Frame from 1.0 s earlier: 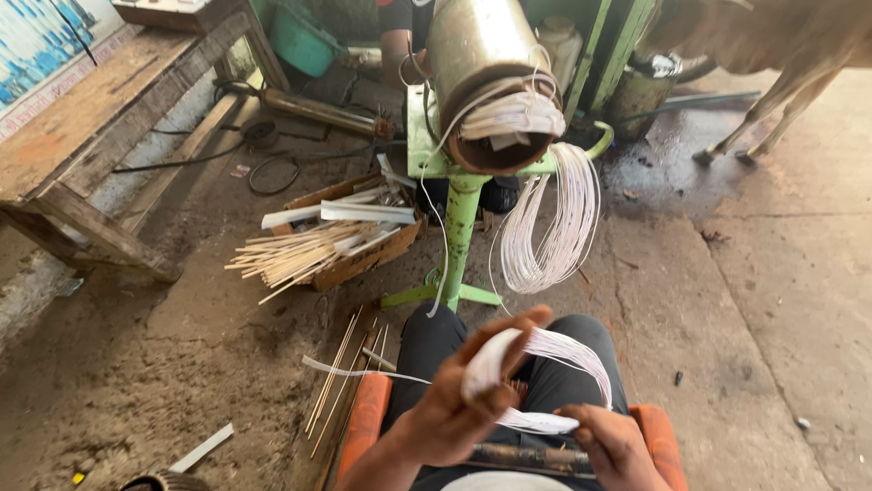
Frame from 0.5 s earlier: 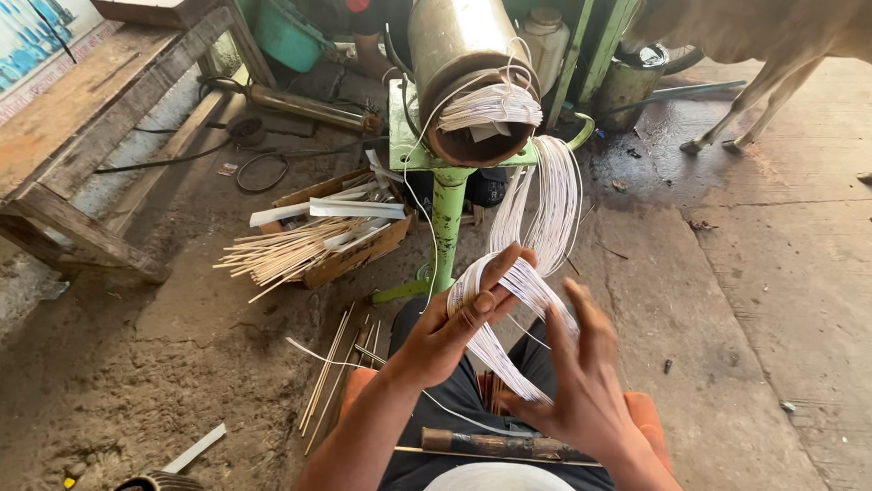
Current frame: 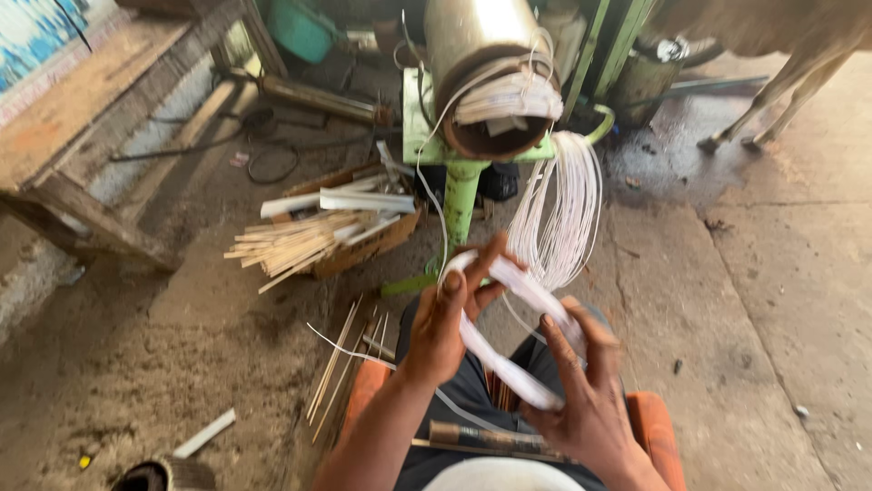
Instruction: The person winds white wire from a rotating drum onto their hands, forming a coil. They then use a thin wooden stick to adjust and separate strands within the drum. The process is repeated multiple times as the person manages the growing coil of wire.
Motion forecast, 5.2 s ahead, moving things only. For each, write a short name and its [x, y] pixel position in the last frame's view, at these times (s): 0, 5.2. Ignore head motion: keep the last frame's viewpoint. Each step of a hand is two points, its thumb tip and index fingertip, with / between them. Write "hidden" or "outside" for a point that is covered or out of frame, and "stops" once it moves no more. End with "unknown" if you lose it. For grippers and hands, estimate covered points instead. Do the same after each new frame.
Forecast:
left hand: [453, 275]/[504, 238] [480, 301]/[535, 273]
right hand: [528, 398]/[551, 314] [552, 359]/[560, 323]

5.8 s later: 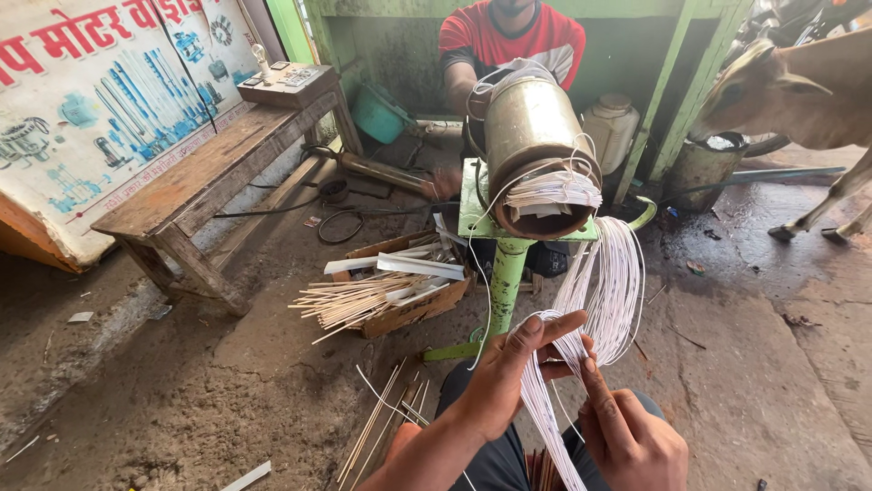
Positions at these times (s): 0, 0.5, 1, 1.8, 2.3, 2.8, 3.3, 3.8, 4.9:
white wire coil: [559, 389] [562, 390] [559, 389] [560, 355] [571, 329] [578, 340] [573, 340] [570, 339] [553, 365]
left hand: [530, 319]/[580, 319] [536, 323]/[583, 314] [540, 330]/[580, 311] [550, 282]/[584, 269] [551, 229]/[582, 221] [512, 282]/[524, 262] [528, 287]/[552, 242] [530, 254]/[544, 231] [495, 299]/[508, 287]
right hand: [589, 403]/[587, 359] [596, 402]/[595, 358] [597, 402]/[597, 356] [595, 360]/[597, 305] [622, 302]/[594, 248] [629, 303]/[616, 251] [588, 262]/[589, 223] [588, 246]/[586, 211] [583, 333]/[582, 283]

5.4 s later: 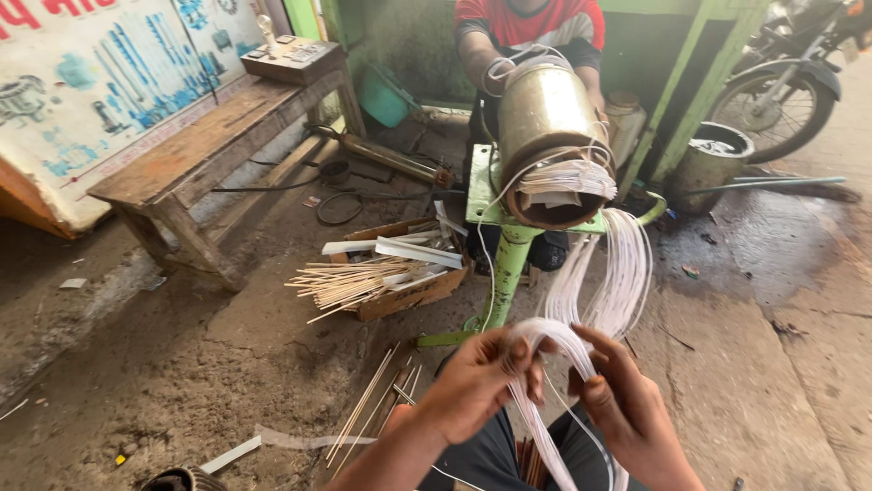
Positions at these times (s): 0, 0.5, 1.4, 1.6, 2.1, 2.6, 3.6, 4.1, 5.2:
white wire coil: [559, 396] [564, 413] [569, 425] [557, 427] [564, 417] [558, 379] [579, 354] [582, 332] [579, 337]
left hand: [521, 346]/[549, 355] [554, 420]/[577, 428] [567, 457]/[588, 416] [567, 451]/[611, 401] [567, 410]/[602, 373] [544, 326]/[589, 318] [566, 256]/[601, 266] [575, 236]/[605, 245] [541, 245]/[561, 220]
right hand: [583, 376]/[577, 335] [601, 378]/[595, 370] [610, 390]/[606, 391] [605, 400]/[604, 384] [598, 405]/[587, 406] [530, 448]/[604, 362] [602, 340]/[613, 296] [616, 296]/[610, 248] [592, 241]/[597, 198]

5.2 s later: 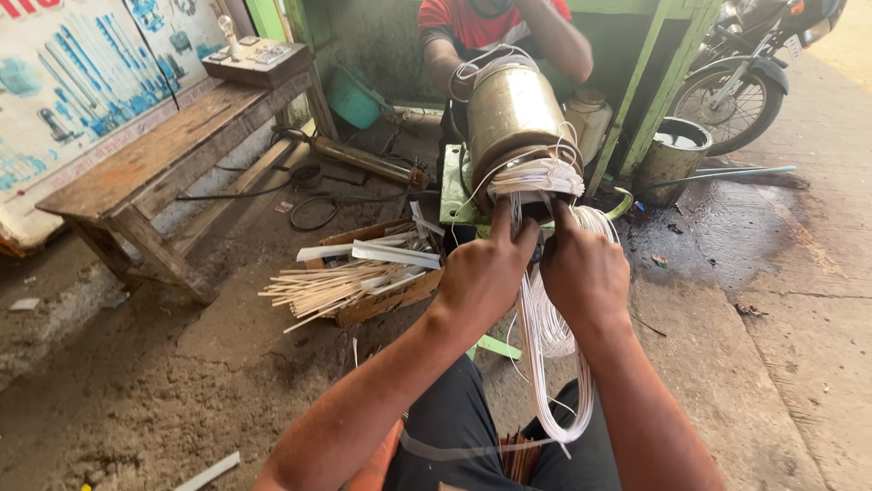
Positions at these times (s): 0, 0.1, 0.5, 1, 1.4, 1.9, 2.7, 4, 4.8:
white wire coil: [548, 334] [548, 331] [562, 334] [547, 326] [541, 329] [551, 320] [541, 315] [538, 285] [532, 281]
left hand: [507, 244]/[526, 218] [509, 245]/[527, 213] [517, 261]/[528, 220] [511, 251]/[522, 217] [511, 257]/[519, 232] [506, 237]/[504, 227] [508, 249]/[501, 235] [500, 240]/[493, 240] [500, 249]/[490, 237]
right hand: [556, 238]/[560, 195] [556, 235]/[559, 197] [556, 239]/[558, 199] [559, 235]/[556, 205] [560, 233]/[556, 192] [562, 247]/[554, 185] [547, 262]/[547, 206] [560, 238]/[547, 198] [559, 269]/[548, 237]

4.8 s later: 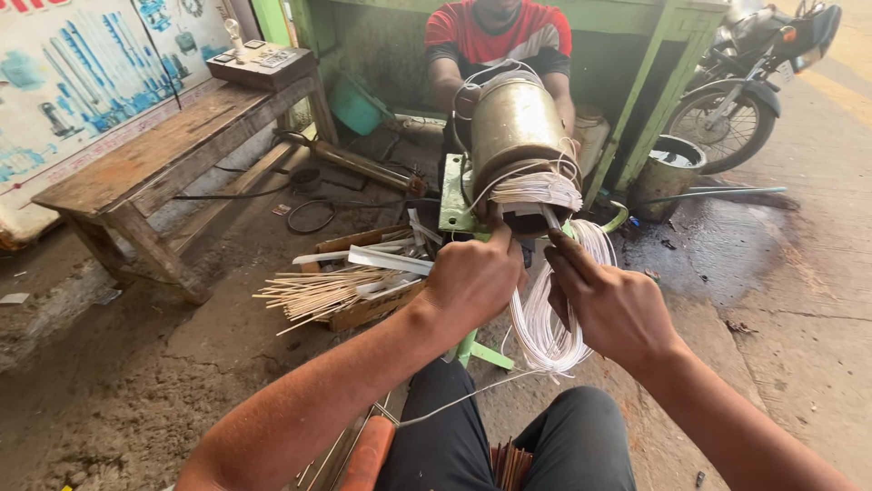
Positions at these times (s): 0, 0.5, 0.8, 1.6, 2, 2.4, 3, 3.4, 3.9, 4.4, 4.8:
white wire coil: [538, 293] [537, 290] [533, 295] [537, 279] [535, 290] [534, 295] [529, 270] [531, 276] [524, 257] [525, 248] [527, 244]
left hand: [508, 261]/[498, 248] [513, 257]/[499, 233] [529, 285]/[497, 266] [510, 265]/[501, 256] [498, 262]/[491, 250] [504, 279]/[491, 280] [507, 245]/[498, 239] [512, 280]/[508, 259] [492, 247]/[493, 231] [499, 277]/[517, 250] [525, 306]/[522, 268]
right hand: [566, 282]/[556, 251] [561, 269]/[558, 236] [557, 295]/[550, 250] [570, 271]/[552, 233] [553, 283]/[550, 242] [556, 303]/[552, 269] [554, 260]/[549, 224] [563, 307]/[552, 276] [572, 267]/[550, 237] [553, 291]/[536, 243] [527, 286]/[535, 249]

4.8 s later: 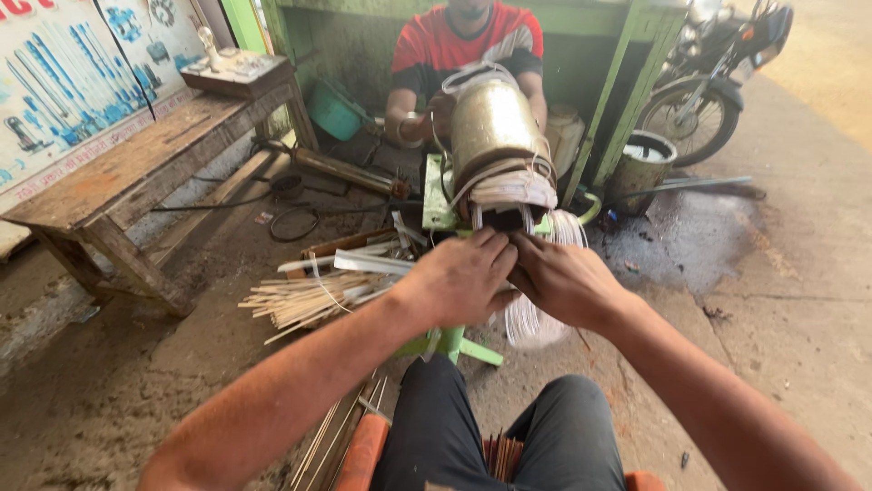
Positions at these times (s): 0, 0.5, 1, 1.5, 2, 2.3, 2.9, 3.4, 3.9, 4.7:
white wire coil: [504, 232] [506, 225] [509, 253] [524, 232] [504, 224] [510, 223] [508, 221] stops
left hand: [504, 292]/[500, 256] [495, 266]/[503, 241] [509, 170]/[522, 134] [507, 173]/[518, 137] [507, 272]/[509, 231] [500, 267]/[502, 232] [496, 262]/[503, 235] [503, 265]/[513, 226] [522, 258]/[518, 225] [524, 252]/[523, 220]
right hand: [505, 273]/[512, 237] [511, 262]/[521, 227] [522, 263]/[514, 237] [522, 246]/[500, 224] [517, 254]/[517, 219] [521, 246]/[523, 221] [514, 259]/[519, 229] [534, 317]/[558, 276] [631, 436]/[648, 432] [631, 422]/[641, 422]

